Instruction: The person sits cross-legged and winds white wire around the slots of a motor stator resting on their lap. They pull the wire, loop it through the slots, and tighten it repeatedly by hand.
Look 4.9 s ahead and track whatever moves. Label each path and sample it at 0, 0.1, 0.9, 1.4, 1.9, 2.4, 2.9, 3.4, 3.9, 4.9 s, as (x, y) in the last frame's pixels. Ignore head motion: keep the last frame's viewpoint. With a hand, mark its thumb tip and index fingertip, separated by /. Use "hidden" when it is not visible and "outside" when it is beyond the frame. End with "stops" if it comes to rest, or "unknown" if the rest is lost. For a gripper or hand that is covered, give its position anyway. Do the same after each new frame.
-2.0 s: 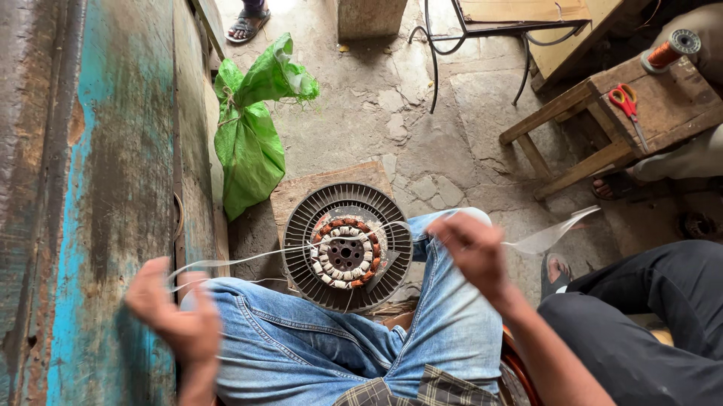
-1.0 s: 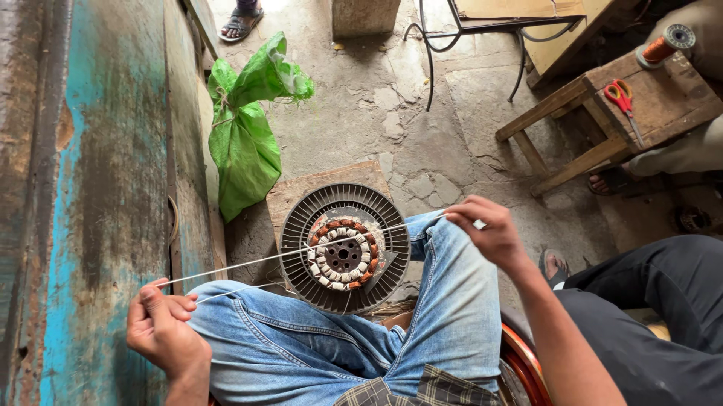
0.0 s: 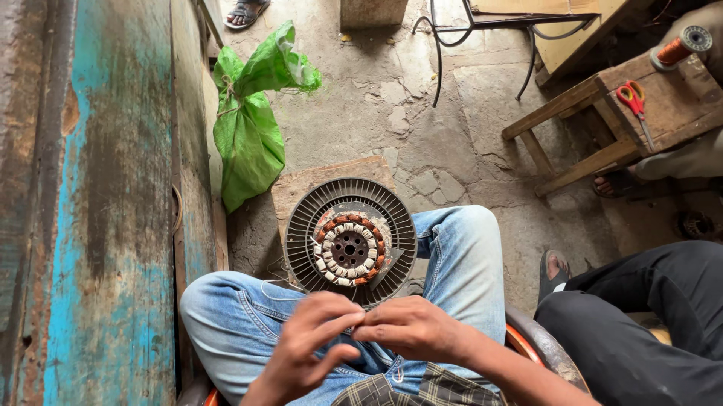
white string: (359, 316) (356, 324) (351, 311) (346, 297) (357, 280) (357, 280) (351, 280) (352, 278) (356, 274) (335, 314)
left hand: (346, 340)/(347, 313) (354, 335)/(357, 309) (349, 320)/(346, 314) (329, 299)/(328, 300) (349, 301)/(345, 280) (347, 306)/(343, 282) (350, 309)/(347, 282) (348, 306)/(357, 295) (353, 302)/(362, 292) (375, 355)/(379, 344)
right hand: (374, 333)/(359, 331) (377, 331)/(361, 328) (356, 324)/(354, 312) (370, 297)/(375, 293) (376, 279)/(380, 279) (378, 272)/(378, 272) (360, 275)/(363, 268) (359, 279)/(357, 270) (360, 279)/(358, 270) (373, 365)/(357, 341)

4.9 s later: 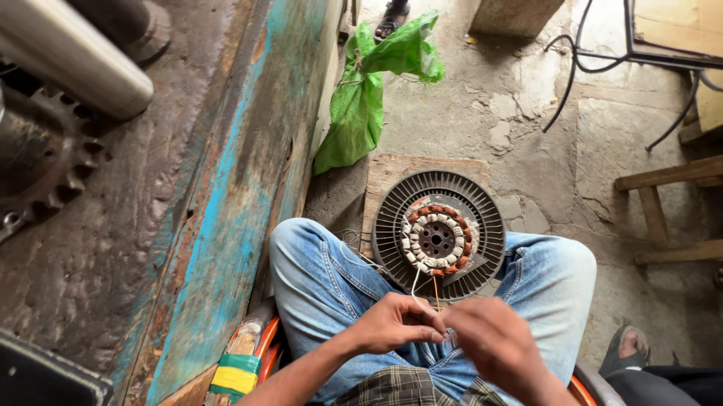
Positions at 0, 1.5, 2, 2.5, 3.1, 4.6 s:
white string: (416, 284) (455, 279) (448, 287) (440, 285) (427, 300) (415, 283)
left hand: (436, 337)/(442, 330) (407, 266)/(429, 294) (452, 348)/(456, 321) (424, 303)/(441, 286) (397, 287)/(410, 294) (402, 304)/(415, 319)
right hand: (440, 341)/(436, 313) (476, 299)/(464, 294) (459, 316)/(448, 315) (439, 330)/(432, 325) (489, 325)/(479, 328) (427, 282)/(430, 282)

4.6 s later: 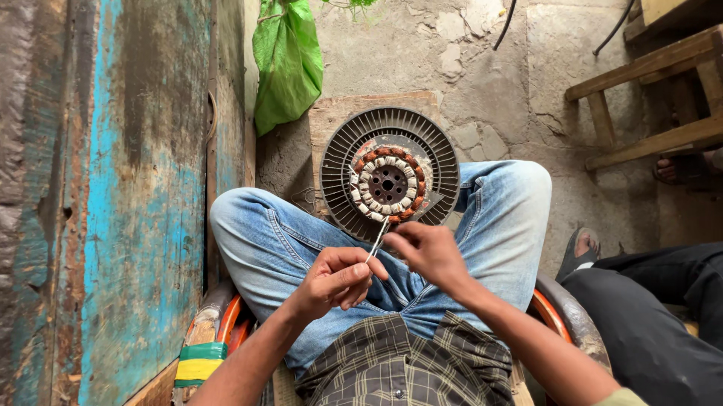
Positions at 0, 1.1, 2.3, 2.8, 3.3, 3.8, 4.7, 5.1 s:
white string: (377, 240) (372, 228) (413, 229) (478, 210) (423, 221) (507, 204) (491, 216) (426, 213)
left hand: (363, 267)/(381, 278) (344, 248)/(359, 272) (353, 237)/(364, 245) (351, 239)/(360, 245) (358, 242)/(366, 247) (352, 241)/(361, 246) (360, 244)/(368, 248) (356, 243)/(367, 249)
right hand: (391, 236)/(395, 234) (451, 231)/(448, 238) (436, 237)/(441, 231) (569, 207)/(559, 202) (446, 231)/(445, 206) (650, 169)/(646, 161) (603, 157)/(591, 153) (458, 212)/(463, 206)

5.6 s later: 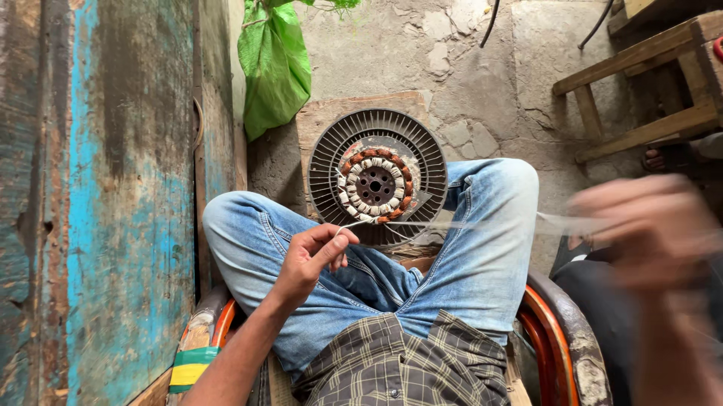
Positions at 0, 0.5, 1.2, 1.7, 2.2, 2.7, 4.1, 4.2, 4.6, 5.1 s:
white string: (463, 224) (454, 213) (393, 227) (424, 213) (440, 212) (449, 218) (380, 187) (378, 189) (382, 209) (432, 304)
left hand: (344, 240)/(354, 245) (336, 239)/(358, 249) (327, 235)/(347, 242) (344, 240)/(358, 244) (363, 246)/(381, 253) (353, 193)/(347, 160) (362, 228)/(380, 216) stops
right hand: (522, 258)/(525, 248) (416, 252)/(398, 238) (434, 218)/(435, 216) (489, 198)/(501, 199) (399, 249)/(386, 230) (392, 241)/(389, 234) (382, 210)/(387, 205) (386, 210)/(394, 200) (403, 250)/(398, 241) (387, 252)/(399, 235)

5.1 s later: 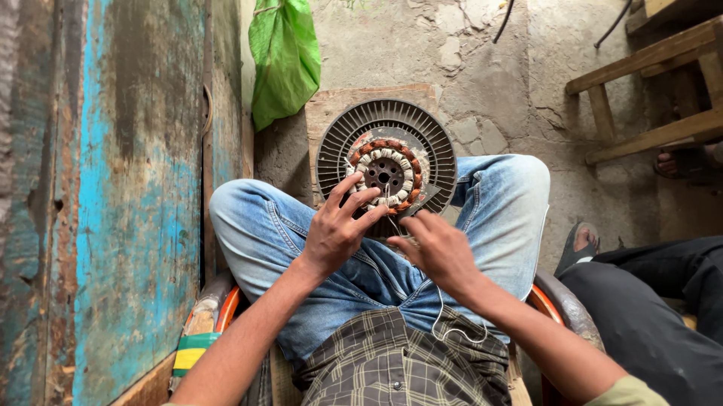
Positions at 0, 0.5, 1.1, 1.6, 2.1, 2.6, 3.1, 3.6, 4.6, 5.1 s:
white string: (435, 293) (371, 264) (388, 261) (389, 239) (393, 252) (418, 250) (404, 256) (407, 261) (418, 221) (400, 213)
left hand: (363, 212)/(385, 205) (360, 212)/(386, 206) (367, 222)/(383, 216) (376, 221)/(381, 216) (387, 240)/(391, 228) (398, 292)/(394, 271) (389, 274)/(379, 276) (395, 278)/(390, 282) (366, 247)/(360, 230) (315, 209)/(334, 215)
right hand: (391, 241)/(404, 224) (375, 303)/(378, 294) (389, 302)/(387, 295) (385, 282)/(391, 290) (379, 307)/(383, 302) (462, 226)/(450, 234) (447, 238)/(437, 252) (444, 244)/(435, 256) (493, 211)/(477, 209) (481, 218)/(476, 206)

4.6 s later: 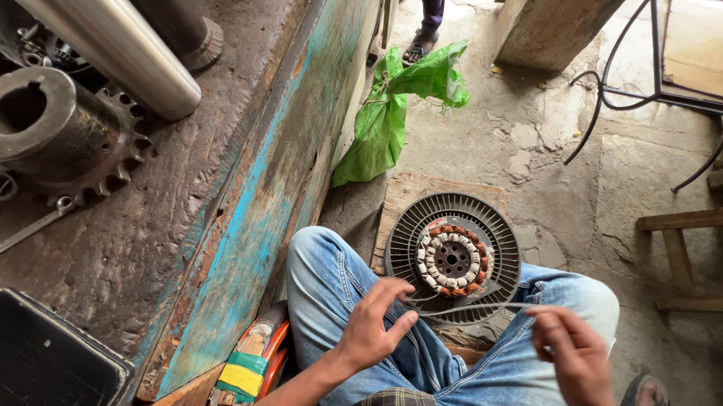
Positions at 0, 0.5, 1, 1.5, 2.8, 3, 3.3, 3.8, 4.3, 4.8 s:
white string: (469, 307) (454, 294) (450, 281) (425, 259) (449, 266) (438, 336) (435, 248) (428, 271) (429, 311) (427, 297)
left hand: (417, 316)/(415, 299) (380, 267)/(395, 278) (426, 328)/(437, 294) (386, 265)/(387, 236) (398, 287)/(394, 252) (428, 346)/(435, 339) (318, 225)/(322, 213) (363, 263)/(375, 271) (411, 314)/(418, 318) (388, 304)/(385, 319)
right hand: (545, 320)/(528, 313) (531, 324)/(529, 311) (450, 324)/(451, 317) (517, 302)/(515, 288) (480, 322)/(480, 315) (455, 337)/(459, 332) (562, 288)/(562, 282) (508, 303)/(507, 298) (456, 321)/(459, 317) (555, 283)/(556, 276)

